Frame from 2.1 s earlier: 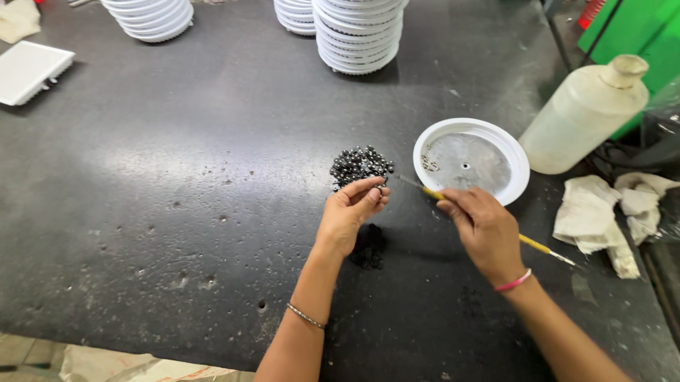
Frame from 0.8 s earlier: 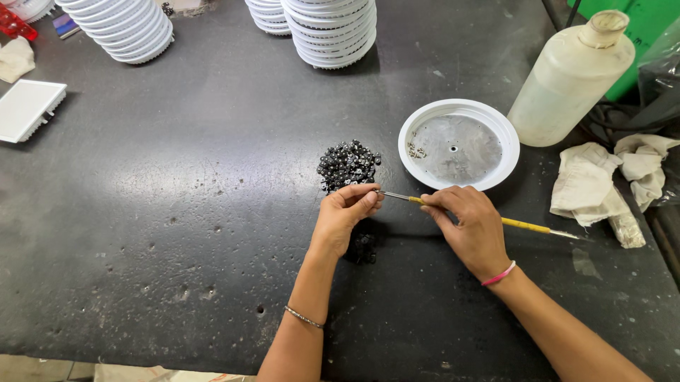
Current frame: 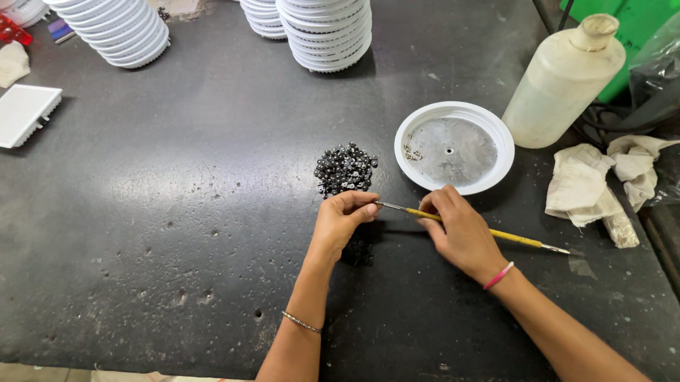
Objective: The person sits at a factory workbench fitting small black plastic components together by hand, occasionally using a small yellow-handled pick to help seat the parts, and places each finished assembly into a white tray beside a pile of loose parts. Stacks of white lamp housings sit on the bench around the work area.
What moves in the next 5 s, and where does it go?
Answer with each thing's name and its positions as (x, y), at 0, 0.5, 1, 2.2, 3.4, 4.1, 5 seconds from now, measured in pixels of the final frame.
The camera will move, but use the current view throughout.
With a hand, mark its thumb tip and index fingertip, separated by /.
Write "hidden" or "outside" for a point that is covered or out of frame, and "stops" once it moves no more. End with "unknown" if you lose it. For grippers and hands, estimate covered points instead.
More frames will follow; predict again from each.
yellow-handled pick: (475, 228) (501, 171) (505, 167) (508, 176) (505, 176) (519, 190) (524, 194)
small black plastic component: (376, 203) (400, 151) (405, 157) (409, 161) (406, 163) hidden hidden
left hand: (376, 205)/(377, 195) (399, 156)/(400, 147) (403, 161)/(404, 152) (408, 166)/(409, 157) (406, 168)/(407, 159) (348, 148)/(350, 119) (351, 142)/(350, 134)
right hand: (418, 221)/(428, 209) (447, 158)/(457, 146) (454, 159)/(460, 147) (459, 158)/(458, 160) (457, 164)/(460, 156) (461, 167)/(464, 160) (375, 190)/(371, 182)

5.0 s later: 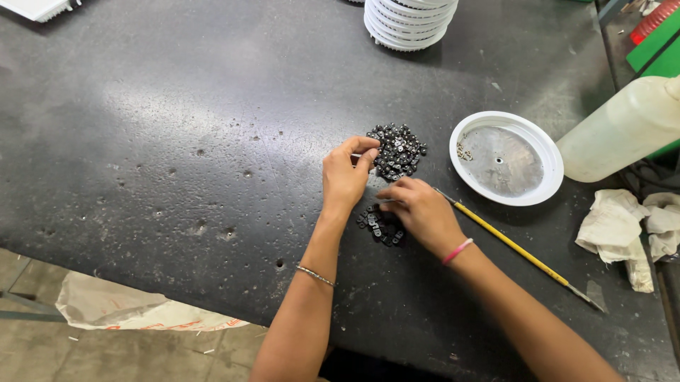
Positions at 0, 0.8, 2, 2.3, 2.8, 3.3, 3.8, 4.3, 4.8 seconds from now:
small black plastic component: (380, 201) (414, 166) (443, 186) (447, 190) (450, 193) (457, 195) (428, 164) (415, 159) (429, 165)
left hand: (374, 152)/(375, 143) (412, 170)/(410, 164) (435, 188)/(433, 181) (443, 193)/(441, 188) (443, 197)/(444, 190) (450, 197)/(451, 192) (424, 162)/(424, 159) (415, 160)/(420, 160) (426, 168)/(432, 167)
right hand: (384, 207)/(382, 198) (463, 152)/(462, 139) (457, 188)/(457, 185) (457, 195)/(457, 190) (459, 196)/(457, 193) (465, 197)/(461, 191) (483, 185)/(483, 177) (471, 193)/(472, 187) (486, 158)/(488, 150)

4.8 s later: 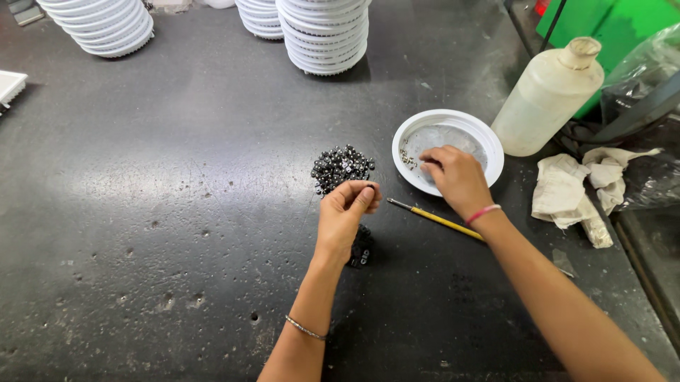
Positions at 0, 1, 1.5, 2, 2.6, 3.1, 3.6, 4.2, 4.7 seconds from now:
yellow-handled pick: (478, 237) (478, 237) (478, 237) (478, 237) (478, 237) (480, 238) (453, 218) (456, 211) (458, 219)
small black plastic component: (371, 187) (394, 198) (395, 203) (396, 209) (401, 203) (347, 178) (349, 182) (352, 187) (354, 190)
left hand: (369, 190)/(375, 188) (387, 201)/(389, 199) (392, 208)/(392, 206) (391, 212)/(389, 209) (398, 208)/(399, 194) (344, 180)/(341, 174) (344, 187)/(350, 179) (348, 188)/(353, 181) (350, 192)/(352, 183)
right hand: (423, 165)/(423, 158) (404, 202)/(404, 196) (405, 206)/(404, 201) (406, 211)/(400, 201) (409, 202)/(401, 200) (432, 221)/(437, 218) (403, 205)/(401, 192) (406, 205)/(403, 192) (404, 210)/(402, 199)

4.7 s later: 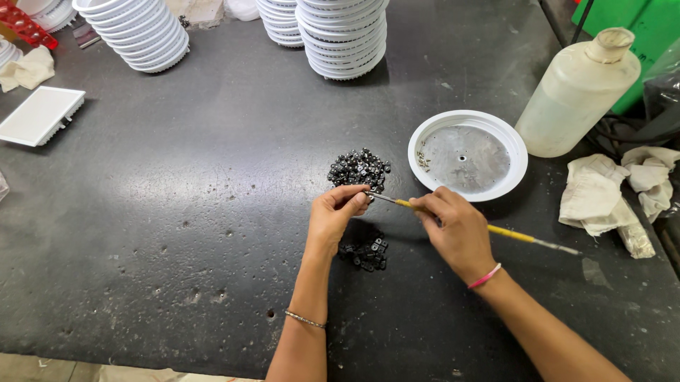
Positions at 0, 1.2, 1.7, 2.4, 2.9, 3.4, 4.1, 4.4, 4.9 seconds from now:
yellow-handled pick: (474, 223) (468, 221) (472, 219) (463, 221) (467, 221) (463, 219) (470, 217) (464, 219) (482, 238)
right hand: (415, 213)/(414, 202) (422, 208)/(422, 207) (424, 204)/(424, 205) (415, 212)/(424, 204) (416, 212)/(424, 204) (417, 210)/(423, 204) (423, 204)/(423, 203) (416, 210)/(420, 204) (425, 214)/(429, 212)

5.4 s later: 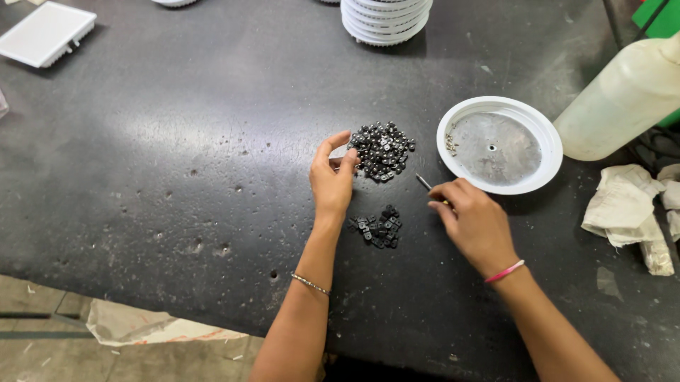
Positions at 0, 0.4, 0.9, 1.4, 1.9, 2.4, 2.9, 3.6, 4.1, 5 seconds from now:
small black plastic component: hidden hidden hidden hidden (396, 222) (418, 196) (403, 173) (410, 176) (415, 183) (424, 193)
left hand: (353, 152)/(347, 134) (368, 154)/(367, 141) (379, 160)/(379, 147) (380, 160)/(380, 149) (381, 161)/(382, 151) (410, 191)/(412, 193) (396, 175)/(403, 169) (405, 180)/(406, 176) (409, 186)/(407, 184) (418, 196)/(419, 190)
right hand: (432, 206)/(435, 195) (405, 214)/(391, 199) (395, 218)/(386, 199) (416, 203)/(409, 196) (402, 232)/(398, 220) (422, 201)/(422, 192) (466, 145)/(466, 137) (450, 159)/(446, 152) (433, 183)/(429, 177) (434, 194)/(426, 187)

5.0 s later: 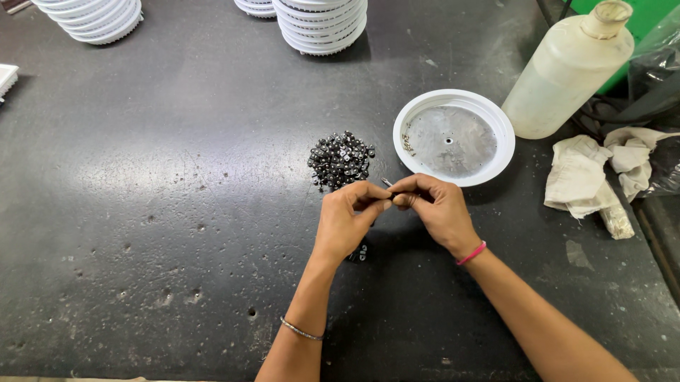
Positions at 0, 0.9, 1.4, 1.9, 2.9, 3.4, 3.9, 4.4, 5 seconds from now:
yellow-handled pick: (455, 245) (455, 245) (455, 245) (455, 245) (455, 245) (455, 245) (455, 245) (465, 236) (488, 228)
small black plastic component: (392, 197) (363, 170) (359, 165) (357, 176) (385, 185) (384, 192) (388, 182) (374, 174) (366, 185)
left hand: (386, 202)/(387, 196) (354, 172)/(356, 165) (352, 170)/(360, 161) (354, 178)/(360, 176) (376, 188)/(379, 187) (381, 195)/(379, 194) (381, 194)/(381, 181) (373, 178)/(374, 169) (360, 184)/(367, 179)
right hand: (402, 196)/(393, 190) (417, 153)/(416, 148) (415, 146)/(418, 142) (399, 178)/(392, 172) (390, 189)/(392, 183) (395, 195)/(388, 189) (396, 185)/(394, 180) (414, 206)/(418, 197) (424, 196)/(424, 183)

